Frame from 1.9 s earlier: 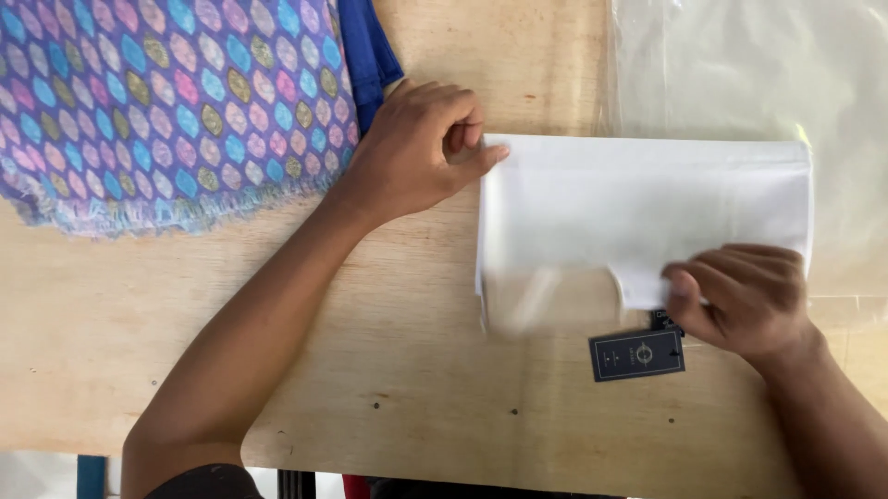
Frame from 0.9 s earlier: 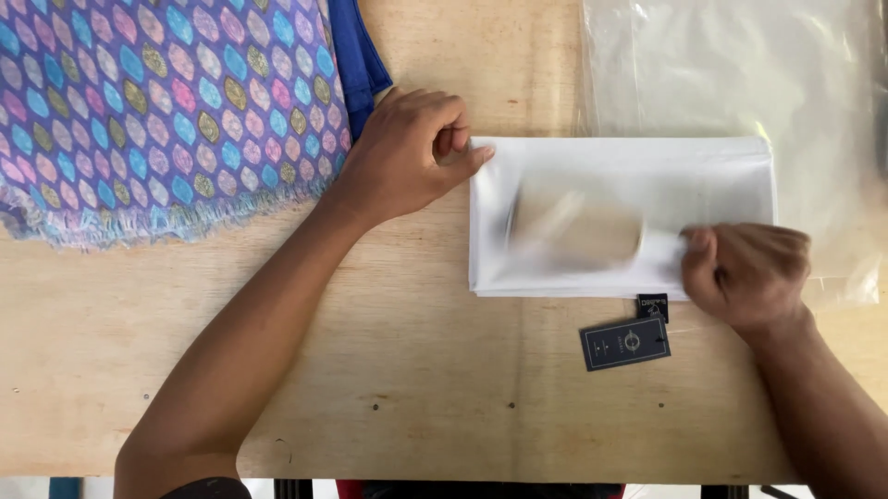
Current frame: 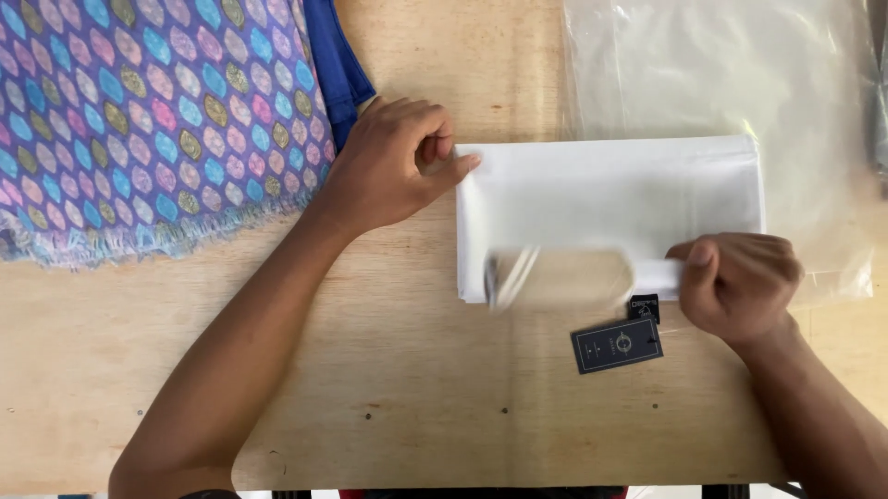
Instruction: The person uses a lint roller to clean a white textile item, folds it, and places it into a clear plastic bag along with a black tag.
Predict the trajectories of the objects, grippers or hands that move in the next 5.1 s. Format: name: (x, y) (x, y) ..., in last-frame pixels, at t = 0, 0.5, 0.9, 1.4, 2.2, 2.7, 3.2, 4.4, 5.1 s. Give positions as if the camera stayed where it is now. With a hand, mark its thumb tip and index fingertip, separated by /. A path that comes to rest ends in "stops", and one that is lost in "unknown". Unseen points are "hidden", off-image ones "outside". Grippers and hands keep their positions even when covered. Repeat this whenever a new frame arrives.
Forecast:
lint roller with white handle: (580, 280) (590, 214) (599, 200) (586, 290) (615, 206) (604, 280) (595, 243) (633, 269) (684, 225)
left hand: (475, 161)/(433, 162) (475, 160)/(433, 160) (476, 160)/(434, 160) (474, 163)/(433, 162) (473, 161)/(431, 160) (473, 160)/(434, 160) (475, 161)/(433, 161) (479, 172)/(460, 119) (503, 280)/(490, 149)
right hand: (708, 246)/(685, 286) (708, 219)/(705, 277) (719, 205)/(728, 267) (700, 233)/(693, 273) (731, 199)/(722, 259) (727, 217)/(707, 260) (712, 213)/(743, 274) (782, 295)/(742, 310) (677, 327)/(707, 305)

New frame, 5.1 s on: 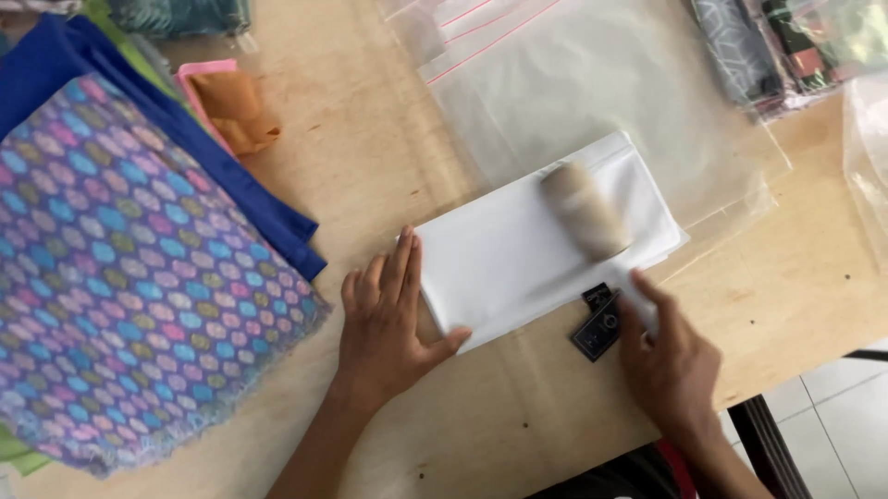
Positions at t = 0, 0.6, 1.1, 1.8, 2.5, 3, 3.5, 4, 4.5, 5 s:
lint roller with white handle: (592, 223) (686, 168) (628, 208) (659, 250) (585, 264) (604, 244) (649, 223) (677, 220) (657, 226) (578, 286)
left hand: (470, 331)/(415, 240) (476, 330)/(421, 238) (477, 329)/(422, 238) (474, 332)/(419, 238) (477, 328)/(442, 335) stops
right hand: (620, 306)/(636, 279) (703, 259)/(721, 232) (661, 283)/(680, 257) (678, 325)/(702, 315) (629, 324)/(645, 295) (644, 310)/(659, 287) (668, 301)/(695, 274) (687, 313)/(712, 281) (673, 316)/(699, 288) (632, 341)/(651, 310)

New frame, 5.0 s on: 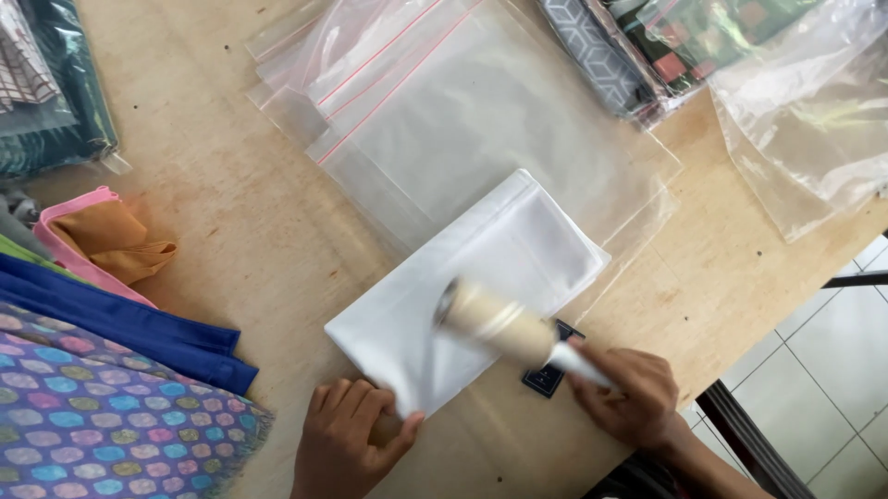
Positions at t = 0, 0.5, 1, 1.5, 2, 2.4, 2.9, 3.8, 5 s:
lint roller with white handle: (509, 330) (488, 328) (548, 250) (566, 239) (568, 239) (598, 214) (585, 223) (408, 315) (415, 333)
left hand: (419, 413)/(390, 415) (419, 411)/(388, 412) (419, 413)/(390, 410) (419, 411)/(387, 417) (421, 409)/(388, 413) (420, 411)/(388, 414) (420, 417)/(384, 424) (298, 414)/(272, 386) (231, 421)/(228, 386)
right hand: (572, 372)/(579, 341) (553, 363)/(559, 333) (594, 322)/(608, 298) (603, 319)/(620, 294) (606, 327)/(627, 301) (626, 312)/(649, 288) (627, 329)/(637, 300) (497, 382)/(488, 351) (469, 431)/(457, 391)

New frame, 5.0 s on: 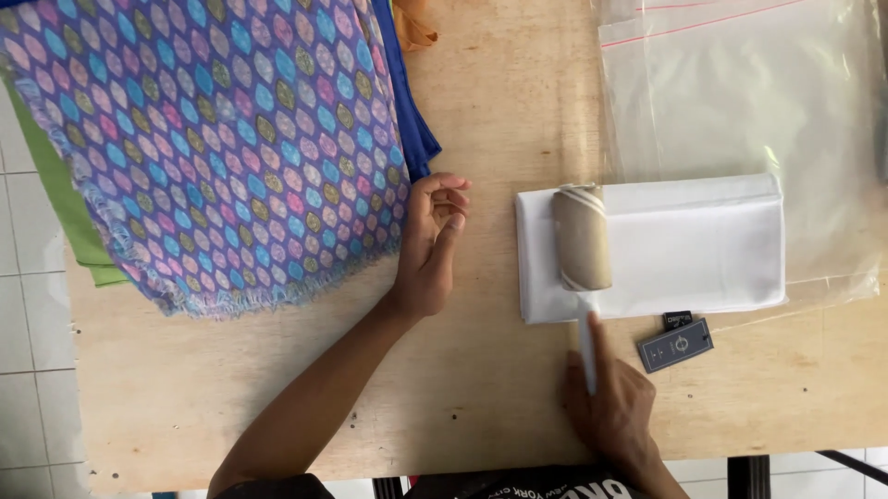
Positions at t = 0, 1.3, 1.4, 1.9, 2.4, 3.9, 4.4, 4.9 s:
lint roller with white handle: (584, 251) (598, 269) (590, 263) (664, 242) (640, 237) (684, 261) (689, 253) (689, 255)
left hand: (455, 214)/(462, 185) (448, 217)/(454, 189) (451, 217)/(455, 189) (515, 267)/(513, 197) (539, 285)/(537, 211) (553, 301)/(545, 209) stops
right hand: (575, 357)/(598, 319) (540, 387)/(563, 418) (541, 376)/(561, 411) (617, 384)/(616, 386) (663, 345)/(685, 310) (718, 354)/(747, 327) (716, 342)/(752, 317) (718, 347)/(749, 322)

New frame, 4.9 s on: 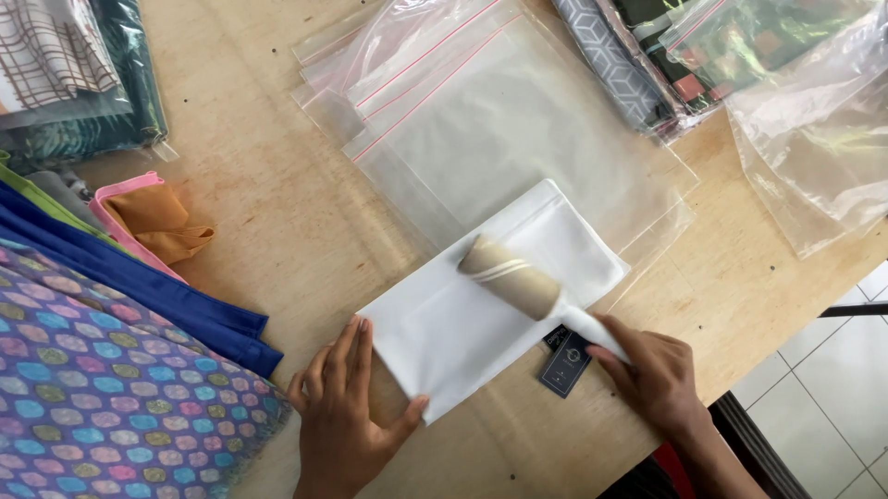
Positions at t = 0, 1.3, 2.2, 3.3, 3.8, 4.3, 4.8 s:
lint roller with white handle: (520, 284) (575, 251) (483, 311) (624, 245) (606, 267) (588, 287) (566, 284)
left hand: (426, 399)/(363, 326) (428, 410)/(369, 335) (405, 413)/(337, 342) (420, 406)/(383, 343) (416, 402)/(386, 341) (420, 397)/(391, 336) (422, 399)/(393, 336)
right hand: (588, 351)/(596, 316) (635, 341)/(649, 315) (551, 405)/(562, 374) (666, 339)/(680, 322) (660, 349)/(670, 330) (647, 349)/(657, 366) (641, 348)/(640, 326)

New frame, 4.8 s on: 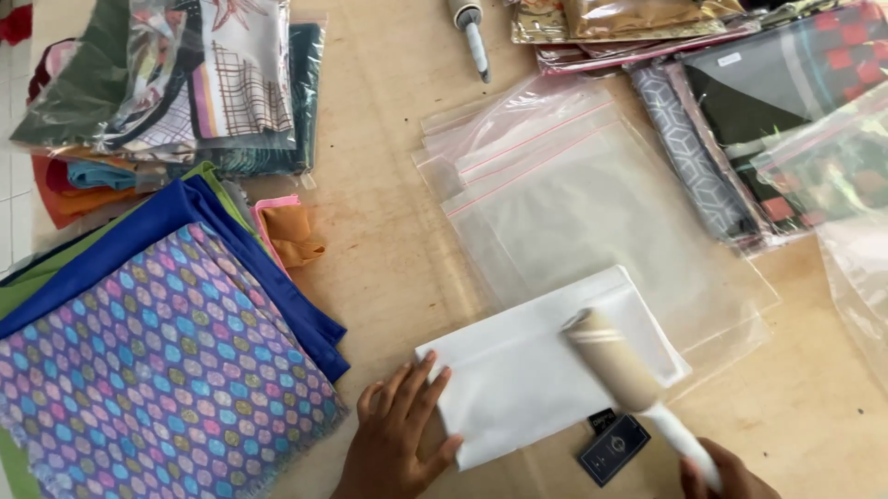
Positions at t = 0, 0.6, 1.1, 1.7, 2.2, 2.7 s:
lint roller with white handle: (619, 370) (591, 353) (574, 349) (573, 318) (626, 276) (605, 292)
left hand: (460, 439)/(448, 372) (458, 441)/(447, 377) (457, 448)/(444, 378) (460, 463)/(440, 387) (461, 472)/(445, 386) (459, 471)/(437, 381)
right hand: (691, 457)/(694, 434) (669, 448)/(677, 429) (651, 452)/(661, 437) (657, 447)/(666, 444) (691, 433)/(700, 430) (666, 432)/(682, 438)

